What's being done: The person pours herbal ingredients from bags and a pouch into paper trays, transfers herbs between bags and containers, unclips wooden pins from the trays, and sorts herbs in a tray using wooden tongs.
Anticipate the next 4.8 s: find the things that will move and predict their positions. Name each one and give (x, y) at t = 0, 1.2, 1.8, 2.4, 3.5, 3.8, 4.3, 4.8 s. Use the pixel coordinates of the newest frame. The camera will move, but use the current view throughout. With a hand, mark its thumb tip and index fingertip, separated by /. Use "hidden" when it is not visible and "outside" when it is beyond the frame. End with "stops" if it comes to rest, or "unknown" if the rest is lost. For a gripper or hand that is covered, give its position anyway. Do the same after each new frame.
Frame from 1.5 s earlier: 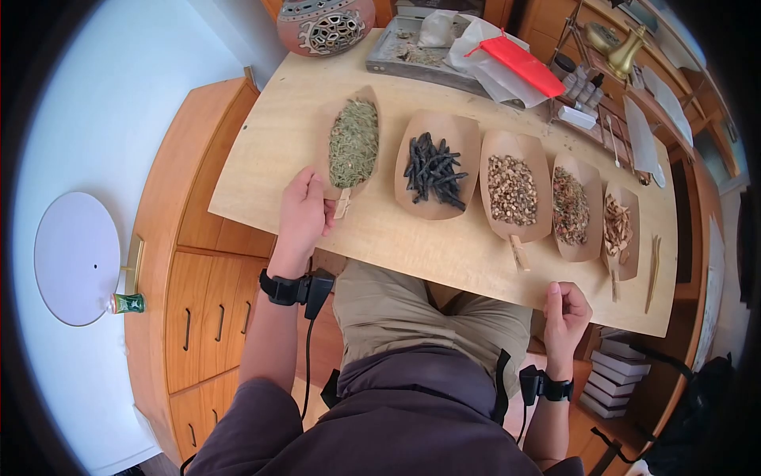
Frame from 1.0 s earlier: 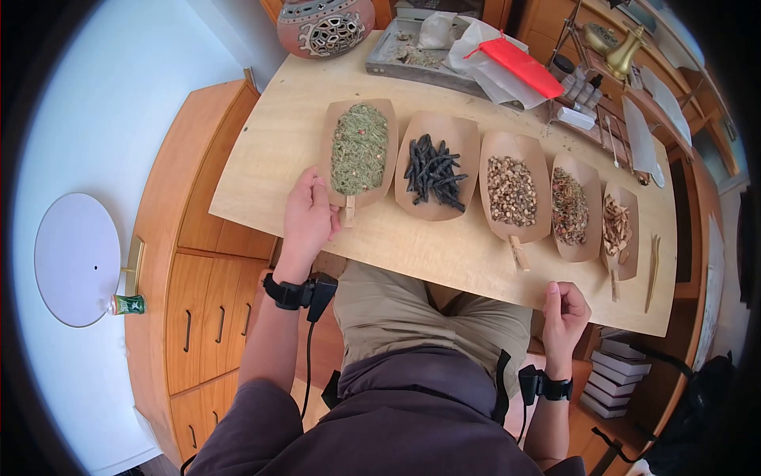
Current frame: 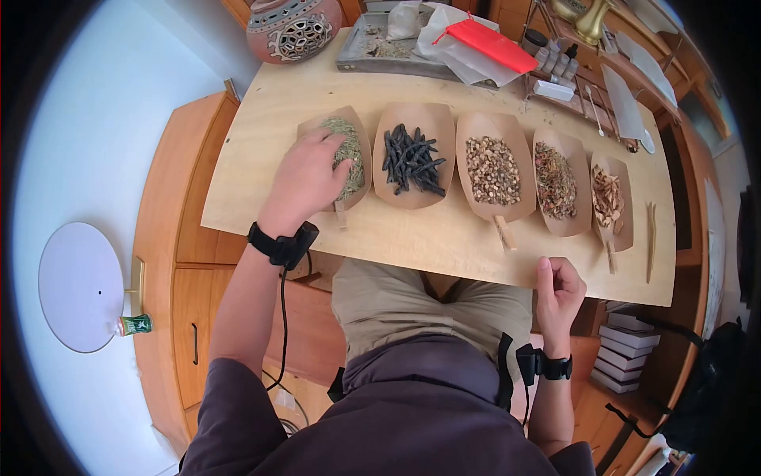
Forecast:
paper tray of green dried herbs: (337, 157) (337, 157) (337, 157) (337, 157) (344, 152) (346, 148) stops
left hand: (346, 161)/(344, 137) (323, 193)/(343, 181) (331, 178)/(349, 167) (344, 150)/(355, 143) (351, 203)/(309, 158) (349, 193)/(313, 151) (347, 202)/(327, 162) (398, 234)/(402, 199)

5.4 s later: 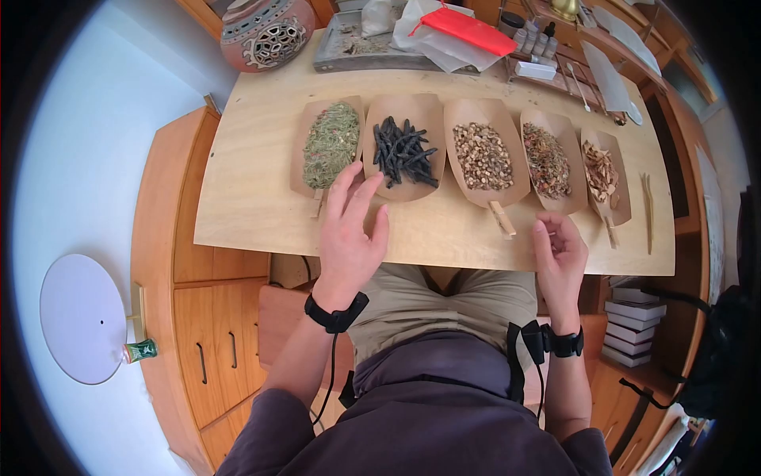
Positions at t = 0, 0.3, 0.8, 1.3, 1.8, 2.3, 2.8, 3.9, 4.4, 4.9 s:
left hand: (382, 210)/(379, 177) (383, 206)/(386, 188) (377, 202)/(377, 182) (372, 201)/(369, 176) (372, 202)/(371, 176) (369, 202)/(370, 175) (371, 201)/(372, 175) (373, 200)/(373, 175) (373, 201)/(371, 175) (361, 202)/(365, 179)
right hand: (538, 223)/(538, 223) (517, 211)/(522, 193) (509, 204)/(507, 202) (560, 209)/(567, 196) (573, 209)/(577, 200) (568, 214)/(571, 207) (569, 216)/(572, 209) (627, 217)/(630, 213) (632, 215)/(630, 211) (643, 225)/(631, 227)

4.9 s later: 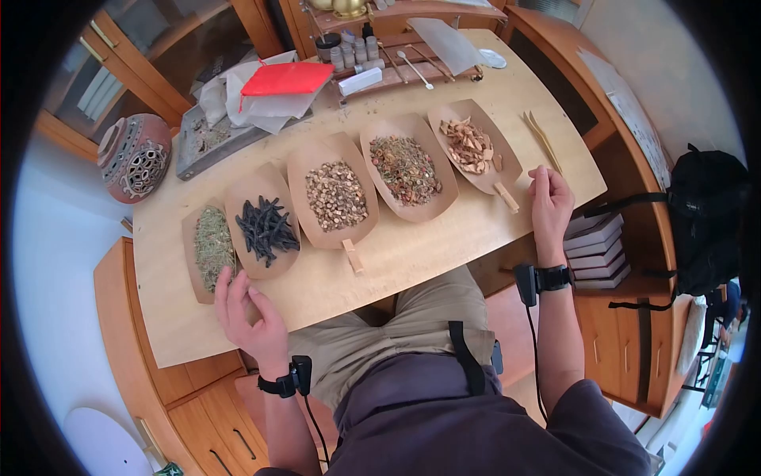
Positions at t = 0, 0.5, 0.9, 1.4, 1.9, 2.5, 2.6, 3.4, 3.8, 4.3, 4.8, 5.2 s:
left hand: (249, 292)/(240, 273) (294, 328)/(281, 309) (301, 354)/(289, 335) (287, 355)/(280, 337) (281, 334)/(283, 327) (336, 282)/(329, 293) (335, 279)/(328, 290) (384, 413)/(394, 382) (475, 425)/(491, 378) (324, 354)/(314, 370) (311, 335)/(319, 340) (311, 335)/(322, 341)
right hand: (540, 167)/(529, 175) (543, 171)/(532, 179) (548, 172)/(535, 180) (548, 173)/(536, 184) (602, 117)/(572, 132) (394, 475)/(171, 464) (538, 434)/(497, 454) (351, 386)/(334, 370) (389, 420)/(365, 413) (483, 335)/(478, 310) (430, 302)/(437, 313) (435, 295)/(436, 310)

